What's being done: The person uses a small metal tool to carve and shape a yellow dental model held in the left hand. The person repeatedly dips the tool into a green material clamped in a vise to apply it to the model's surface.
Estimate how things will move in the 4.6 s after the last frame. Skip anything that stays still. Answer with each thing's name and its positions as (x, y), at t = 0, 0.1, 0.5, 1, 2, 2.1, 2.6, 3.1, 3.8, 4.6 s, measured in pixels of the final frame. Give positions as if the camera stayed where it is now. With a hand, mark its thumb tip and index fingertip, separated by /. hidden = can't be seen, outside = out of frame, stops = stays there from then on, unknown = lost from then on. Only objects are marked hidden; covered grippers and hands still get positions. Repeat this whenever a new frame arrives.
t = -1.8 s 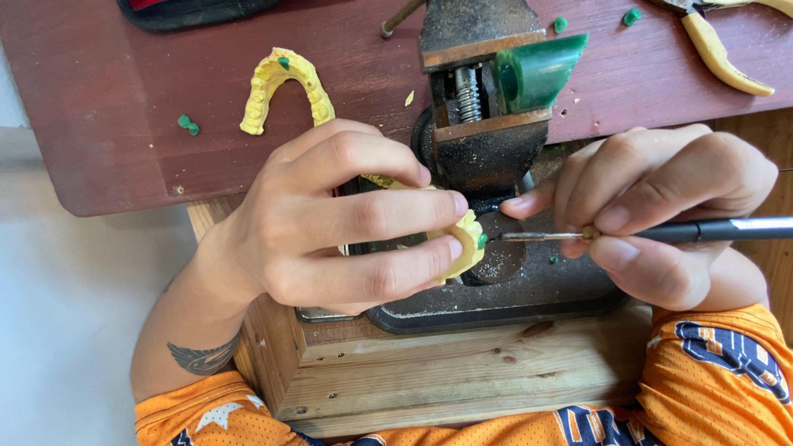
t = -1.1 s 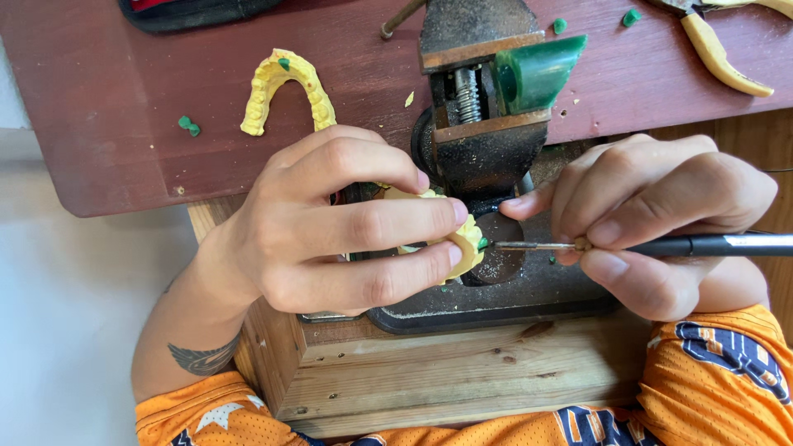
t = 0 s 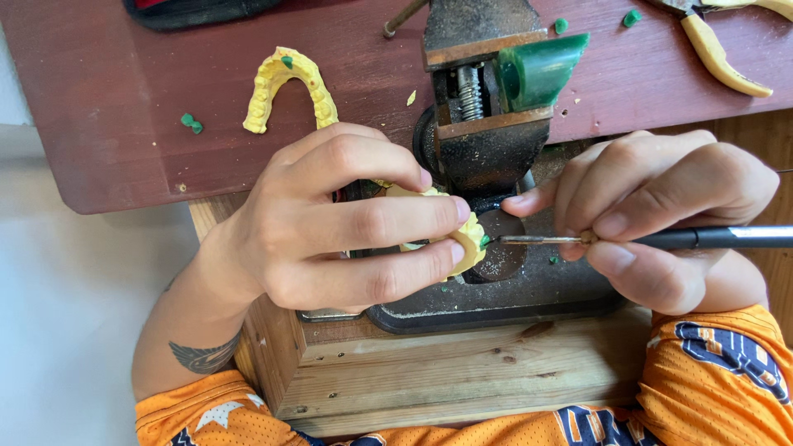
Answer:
yellow dental model with green wax: (461, 237) (461, 236) (462, 236) (463, 239) (463, 239) (464, 238) (463, 237) (463, 239) (463, 239) (454, 251)
metal-tipped wax carving pen: (644, 239) (645, 240) (648, 238) (651, 217) (649, 216) (651, 215) (649, 212) (651, 212) (652, 212) (722, 80)
left hand: (449, 250)/(452, 252) (452, 246)/(452, 252) (451, 248)/(454, 251) (449, 245)/(455, 253) (448, 248)/(454, 254) (450, 247)/(456, 253) (448, 244)/(456, 254) (447, 247)/(454, 255) (447, 252)/(456, 254) (437, 289)/(454, 239)
right hand: (601, 254)/(614, 231) (600, 254)/(612, 232) (600, 251)/(617, 229) (605, 234)/(616, 210) (600, 233)/(613, 208) (603, 232)/(613, 208) (599, 227)/(615, 202) (600, 226)/(616, 204) (599, 230)/(619, 205) (706, 76)/(701, 57)

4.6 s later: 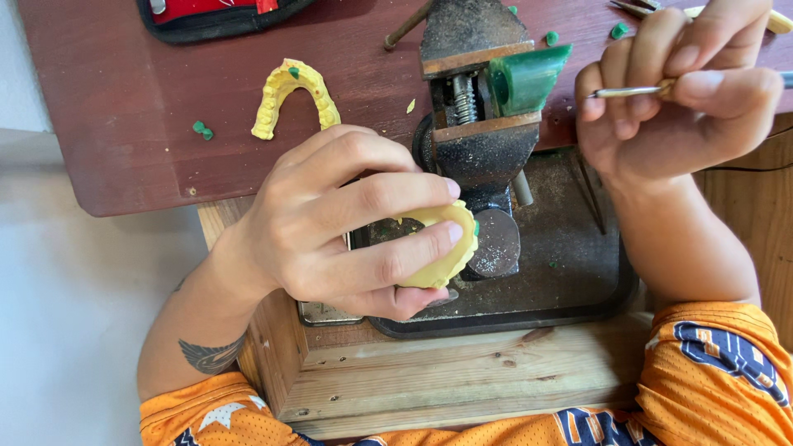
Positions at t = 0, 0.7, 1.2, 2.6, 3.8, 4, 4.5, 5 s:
metal-tipped wax carving pen: (706, 84) (684, 91) (684, 90) (684, 89) (685, 85) (684, 84) (698, 90) (636, 246)
left hand: (433, 281)/(448, 234) (456, 298)/(451, 224) (454, 300)/(449, 225) (441, 295)/(445, 230) (449, 297)/(442, 233) (451, 296)/(444, 232) (443, 293)/(444, 232) (433, 278)/(449, 238)
right hand: (691, 81)/(686, 63) (643, 90)/(656, 69) (642, 91)/(655, 69) (645, 89)/(652, 70) (643, 90)/(654, 69) (647, 81)/(653, 67) (664, 80)/(670, 69) (595, 255)/(605, 241)

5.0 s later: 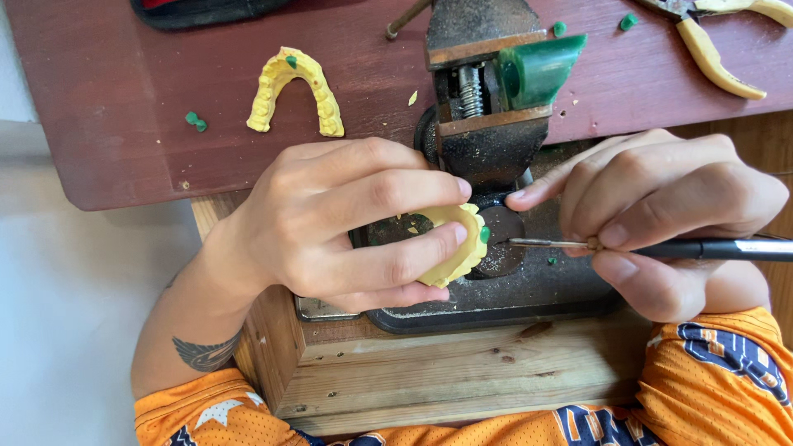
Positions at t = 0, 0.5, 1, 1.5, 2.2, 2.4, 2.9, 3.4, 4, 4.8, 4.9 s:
metal-tipped wax carving pen: (649, 248) (642, 243) stops
right hand: (606, 256)/(616, 242) (601, 257)/(609, 240) (588, 253)/(603, 239) (583, 257)/(603, 238) (585, 254)/(601, 230) (588, 253)/(604, 229) (587, 258)/(603, 235) (596, 253)/(608, 233) (589, 256)/(601, 235) stops

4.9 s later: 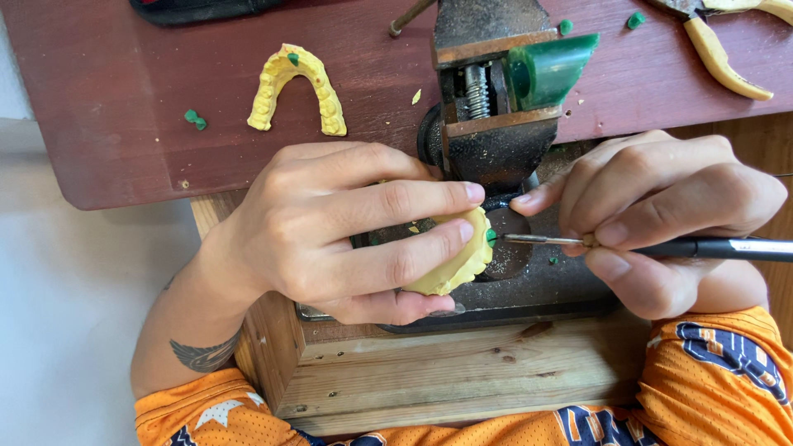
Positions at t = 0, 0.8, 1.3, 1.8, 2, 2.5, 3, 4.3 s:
yellow dental model with green wax: (466, 250) (464, 251) (465, 253) (465, 252) (465, 255) (473, 236) (472, 244) (473, 245)
metal-tipped wax carving pen: (648, 247) (647, 250) (646, 250) (652, 246) (685, 212) (705, 83) stops
left hand: (448, 300)/(460, 235) (448, 300)/(460, 235) (448, 299)/(463, 238) (450, 303)/(463, 235) (450, 304)/(458, 243) (458, 263)/(469, 246) (457, 264)/(466, 239) (464, 263)/(464, 240)
right hand: (599, 261)/(615, 240) (597, 260)/(611, 250) (599, 261)/(612, 248) (611, 257)/(619, 241) (654, 227)/(661, 204) (680, 82)/(679, 61) (670, 80)/(672, 65) (669, 77)/(671, 63)

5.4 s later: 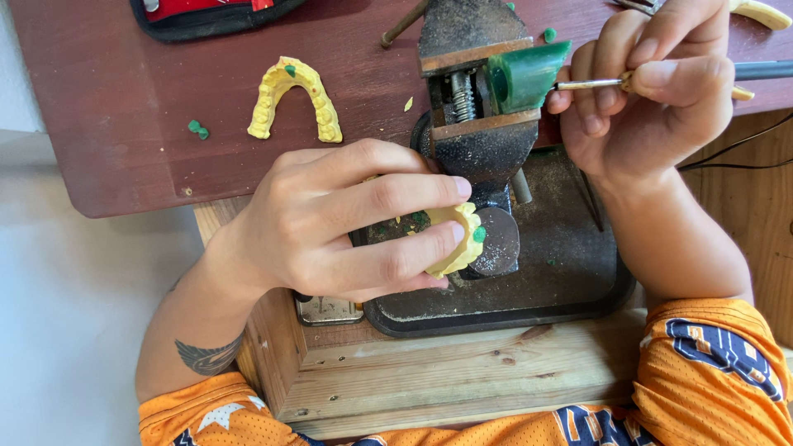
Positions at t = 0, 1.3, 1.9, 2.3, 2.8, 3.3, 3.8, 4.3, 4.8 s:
metal-tipped wax carving pen: (678, 77) (630, 241) (630, 242) (630, 241) (630, 243) (631, 242) (632, 236) stops
left hand: (446, 258)/(449, 233) (447, 274)/(443, 238) stops
right hand: (648, 76)/(651, 63) (580, 255)/(593, 232) (575, 254)/(590, 232) (578, 256)/(594, 233) (577, 258)/(598, 234) (581, 256)/(597, 234) (584, 251)/(597, 230) (584, 251)/(599, 231) (592, 247)/(602, 228)

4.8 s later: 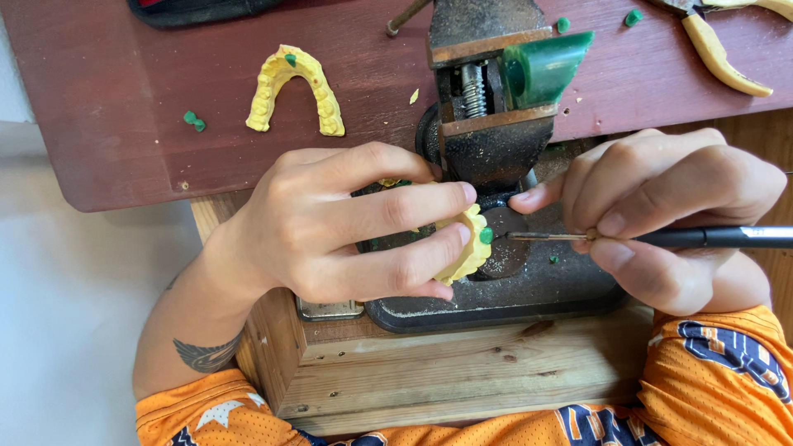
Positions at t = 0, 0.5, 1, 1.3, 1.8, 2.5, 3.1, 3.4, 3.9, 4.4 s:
metal-tipped wax carving pen: (649, 237) (695, 78) (702, 63) (700, 64) (698, 64) (698, 63) (700, 64) (699, 62) (701, 63) (709, 93)
left hand: (455, 279)/(450, 239) (451, 295)/(462, 235) (457, 315)/(465, 234) (460, 309)/(464, 233) (452, 318)/(467, 233) (457, 269)/(462, 238) (456, 229)/(452, 239) (454, 231)/(454, 238) (454, 231)/(452, 243) (455, 225)/(448, 237)
right hand: (604, 249)/(616, 230) (673, 73)/(667, 65) (674, 59)/(666, 51) (666, 63)/(661, 54) (668, 58)/(661, 53) (664, 55)/(660, 53) (665, 57)/(659, 52) (663, 54)/(659, 52) (665, 57)/(662, 50) (674, 92)/(680, 75)

